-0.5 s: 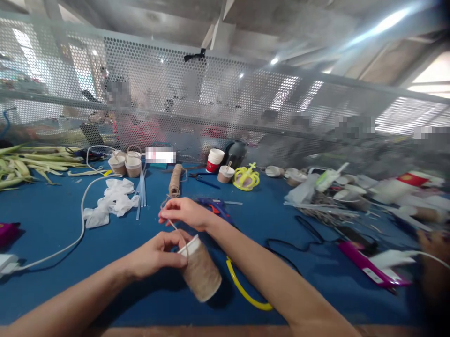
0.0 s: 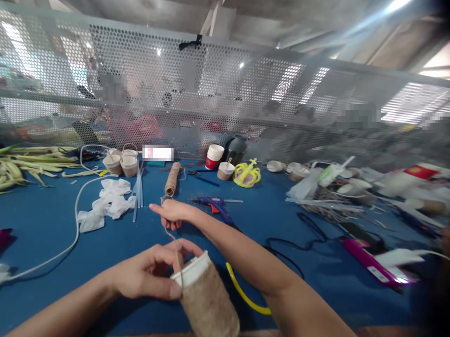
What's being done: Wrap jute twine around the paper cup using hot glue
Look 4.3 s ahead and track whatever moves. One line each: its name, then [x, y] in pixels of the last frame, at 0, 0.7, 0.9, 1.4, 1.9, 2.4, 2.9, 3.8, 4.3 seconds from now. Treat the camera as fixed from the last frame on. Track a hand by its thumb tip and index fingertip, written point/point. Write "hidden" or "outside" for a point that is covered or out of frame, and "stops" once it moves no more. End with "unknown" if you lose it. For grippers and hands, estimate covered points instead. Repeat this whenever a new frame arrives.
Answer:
twine-wrapped paper cup: [206, 298] [189, 246] [187, 244] stops
blue hot glue gun: [217, 206] [215, 204] [225, 194] [222, 235] [222, 239] [222, 241] [225, 241] [224, 242] [226, 233]
jute twine strand: [169, 231] [163, 211] stops
left hand: [182, 295]/[173, 292] [182, 249]/[174, 252] [179, 245]/[173, 248] [180, 239]/[174, 243] [178, 241]/[174, 246] [180, 240]/[176, 245] [180, 242]/[175, 245] stops
right hand: [149, 205]/[164, 223] [215, 206]/[215, 203] [220, 205]/[218, 203] [213, 245]/[220, 255] [213, 249]/[223, 260] [214, 249]/[222, 262] [217, 249]/[222, 260] [216, 254]/[220, 262] [218, 245]/[233, 261]

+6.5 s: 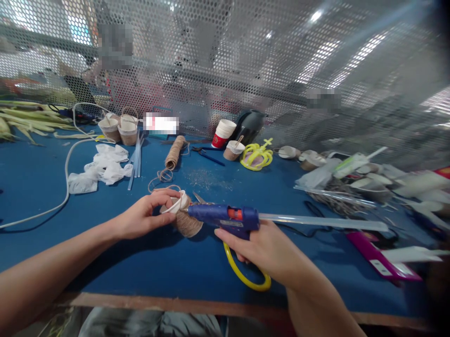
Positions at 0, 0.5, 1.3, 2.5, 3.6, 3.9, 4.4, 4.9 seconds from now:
twine-wrapped paper cup: [186, 217] [186, 216] [187, 216] [190, 227] [193, 228] [193, 228] [183, 223] [186, 226]
blue hot glue gun: [229, 218] [233, 205] [230, 177] [227, 189] stops
jute twine strand: [162, 180] [162, 180] [162, 180] [190, 182] [185, 185] [183, 185] [179, 186] [179, 186]
left hand: [178, 214]/[169, 219] [177, 214]/[170, 219] [176, 213]/[167, 217] [179, 222]/[167, 226] [180, 234]/[176, 228] [179, 224]/[170, 230] [184, 231]/[189, 217] [182, 229]/[185, 226]
right hand: [216, 230]/[226, 245] [220, 218]/[242, 239] [226, 176]/[228, 187] [198, 194]/[201, 199] [198, 193]/[199, 205] [197, 193]/[199, 205] [189, 204]/[189, 208] [190, 203]/[192, 210]

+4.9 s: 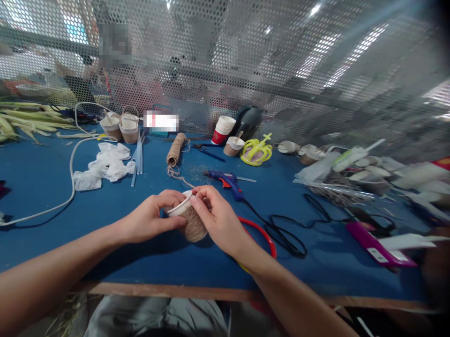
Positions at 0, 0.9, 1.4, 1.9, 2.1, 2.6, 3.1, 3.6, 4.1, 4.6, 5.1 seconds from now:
twine-wrapped paper cup: [189, 218] [188, 221] [198, 269] [207, 277] [199, 222] [195, 212] [188, 206] stops
blue hot glue gun: [227, 181] [227, 181] [227, 181] [227, 181] [227, 181] [228, 171] [235, 191] [226, 201] [228, 203] [233, 198] [232, 200]
jute twine strand: [182, 180] [177, 184] [181, 189] [149, 183] [149, 173] stops
left hand: [186, 221]/[189, 218] [183, 219]/[176, 222] [189, 269]/[179, 271] [189, 273]/[180, 274] [186, 224]/[178, 228] [185, 213]/[178, 217] [182, 203]/[172, 208] [181, 204]/[174, 207] stops
right hand: [193, 196]/[195, 203] [188, 204]/[189, 207] [175, 176]/[177, 179] [151, 175]/[143, 168] [197, 163]/[193, 160] [226, 180]/[227, 174] [220, 205]/[224, 210] [217, 213]/[230, 228] [220, 211]/[214, 215] [224, 207]/[221, 215] [222, 212]/[228, 226]

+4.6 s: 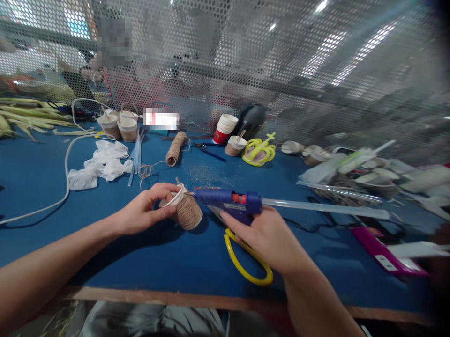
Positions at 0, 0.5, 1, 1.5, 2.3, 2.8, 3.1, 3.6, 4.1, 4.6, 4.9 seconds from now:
twine-wrapped paper cup: [186, 209] [186, 209] [186, 209] [186, 209] [186, 209] [186, 210] [185, 209] [187, 211] [188, 216] [189, 226] [187, 229]
blue hot glue gun: [233, 201] [232, 204] [232, 205] [233, 200] [233, 202] [232, 204] [234, 198] [235, 171] [235, 182] stops
jute twine strand: [146, 172] [146, 172] [146, 172] [146, 172] [146, 172] [146, 172] [146, 172] [146, 172] [146, 172] [177, 185] [182, 188]
left hand: [178, 207]/[171, 210] [176, 208]/[169, 211] [176, 208]/[169, 211] [177, 208]/[169, 212] [177, 208]/[169, 212] [177, 208]/[169, 212] [177, 208]/[169, 212] [178, 209]/[169, 213] [178, 213]/[170, 215] [177, 220]/[167, 228] [177, 224]/[165, 231]
right hand: [224, 210]/[220, 219] [221, 215]/[228, 230] [222, 216]/[225, 230] [223, 211]/[231, 229] [223, 213]/[228, 228] [222, 214]/[228, 229] [221, 207]/[240, 229] [230, 175]/[232, 183] [199, 166]/[193, 183] [181, 180]/[179, 192] [182, 181]/[181, 195]

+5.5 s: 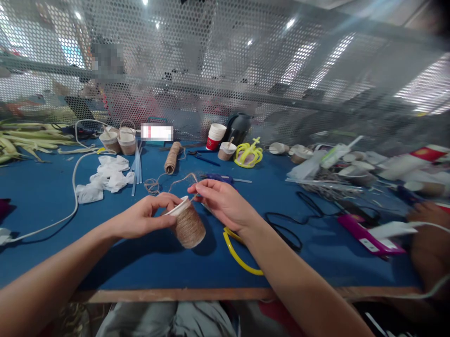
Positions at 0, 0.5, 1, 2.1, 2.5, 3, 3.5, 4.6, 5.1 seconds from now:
twine-wrapped paper cup: [187, 224] [188, 220] [190, 222] [181, 209] [180, 208] [177, 207] [171, 202] [165, 191] [164, 190]
scissors with red and yellow handles: [236, 247] [236, 247] [236, 247] [236, 247] [236, 247] [236, 247] [236, 247] [246, 205] [209, 205]
jute twine strand: [188, 179] [189, 181] [190, 186] [191, 182] [194, 184] [196, 189] [154, 183] hidden hidden
left hand: [178, 218]/[171, 226] [180, 215]/[169, 223] [178, 219]/[168, 228] [188, 211]/[193, 199] [187, 213]/[191, 199] [184, 204]/[189, 193] [177, 197]/[178, 188] [175, 194]/[168, 188] [177, 190]/[171, 189]
right hand: [193, 187]/[196, 191] [196, 187]/[197, 193] [192, 192]/[194, 199] [199, 186]/[198, 194] [199, 188]/[198, 196] [195, 192]/[195, 199] [199, 186]/[196, 197] [247, 214]/[226, 193] [193, 224]/[201, 195]

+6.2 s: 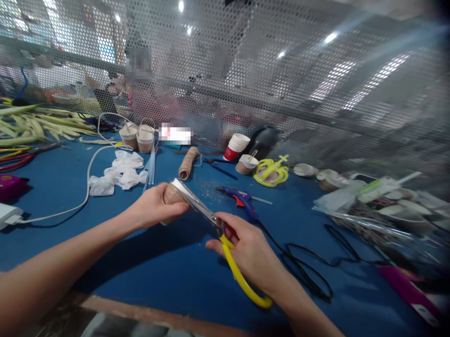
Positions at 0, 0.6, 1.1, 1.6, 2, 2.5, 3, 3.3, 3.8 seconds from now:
left hand: [184, 208]/[179, 199] [186, 207]/[179, 198] [188, 198]/[184, 196] [191, 205]/[183, 199] [189, 202]/[180, 194] [191, 202]/[188, 204] [189, 200]/[181, 195] [181, 186]/[186, 197] [188, 197]/[188, 202]
right hand: [204, 241]/[211, 224] [207, 243]/[212, 224] [209, 241]/[215, 222] [206, 240]/[215, 225] [210, 235]/[216, 226] [207, 239]/[217, 221] [211, 235]/[218, 226] [212, 232]/[220, 221] [210, 235]/[220, 222]

